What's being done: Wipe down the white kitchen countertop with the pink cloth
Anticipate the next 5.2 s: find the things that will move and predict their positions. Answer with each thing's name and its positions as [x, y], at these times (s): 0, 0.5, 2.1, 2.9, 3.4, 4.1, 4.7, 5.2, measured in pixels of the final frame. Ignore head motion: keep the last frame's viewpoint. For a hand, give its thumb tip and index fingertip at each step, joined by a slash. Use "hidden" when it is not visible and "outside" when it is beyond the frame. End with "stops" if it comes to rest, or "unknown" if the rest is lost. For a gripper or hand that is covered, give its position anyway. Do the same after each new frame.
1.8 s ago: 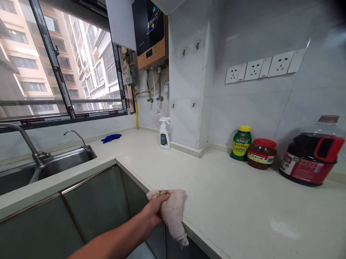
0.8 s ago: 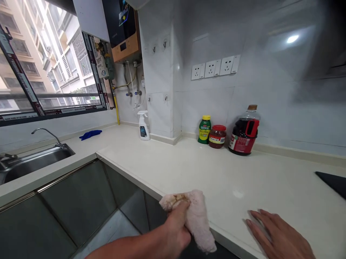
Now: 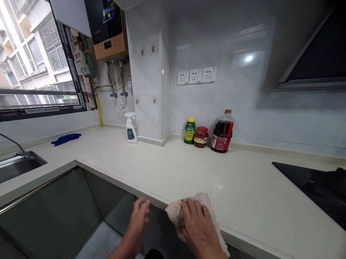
pink cloth: [196, 214] [155, 196] [238, 227] outside outside [332, 242] [246, 179] [284, 226]
left hand: [147, 199]/[146, 199] [148, 170]/[148, 168] stops
right hand: [185, 219]/[181, 203] [145, 197]/[149, 188] [239, 244]/[237, 223] outside outside [311, 229]/[308, 209] [231, 183]/[235, 172] [277, 233]/[272, 211]

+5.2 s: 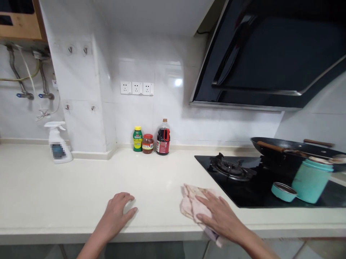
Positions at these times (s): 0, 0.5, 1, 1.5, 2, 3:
pink cloth: [201, 208] [170, 191] [147, 177] [167, 164] [202, 188] [145, 207]

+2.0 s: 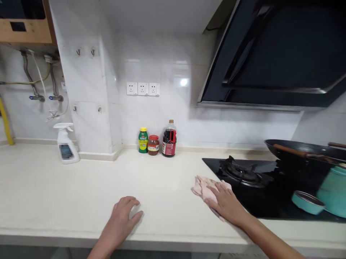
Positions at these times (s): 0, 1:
pink cloth: [211, 193] [152, 212]
right hand: [206, 199]/[207, 188] [154, 218]/[152, 196]

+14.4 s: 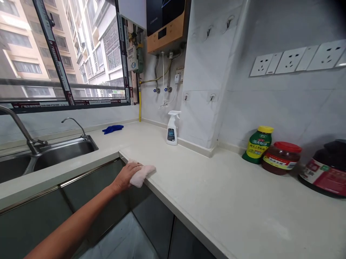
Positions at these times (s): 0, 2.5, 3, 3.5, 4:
pink cloth: [140, 173] outside outside [236, 249] outside
left hand: [139, 180]/[141, 169] outside outside [208, 194]/[205, 189] [205, 197]/[202, 193]

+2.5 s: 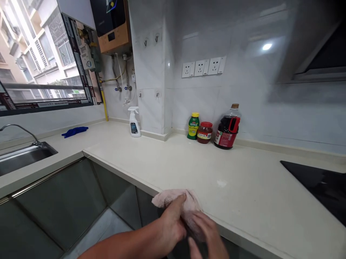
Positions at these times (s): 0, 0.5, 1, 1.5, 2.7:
pink cloth: [180, 203] [178, 201] [168, 192] [252, 238] hidden
left hand: [191, 199]/[200, 205] [155, 200]/[160, 207] [152, 164]/[152, 162] [152, 168]/[153, 167] [153, 166]/[152, 165]
right hand: [197, 236]/[192, 216] [170, 200]/[167, 187] [162, 192]/[157, 182] [242, 245]/[236, 223] unknown

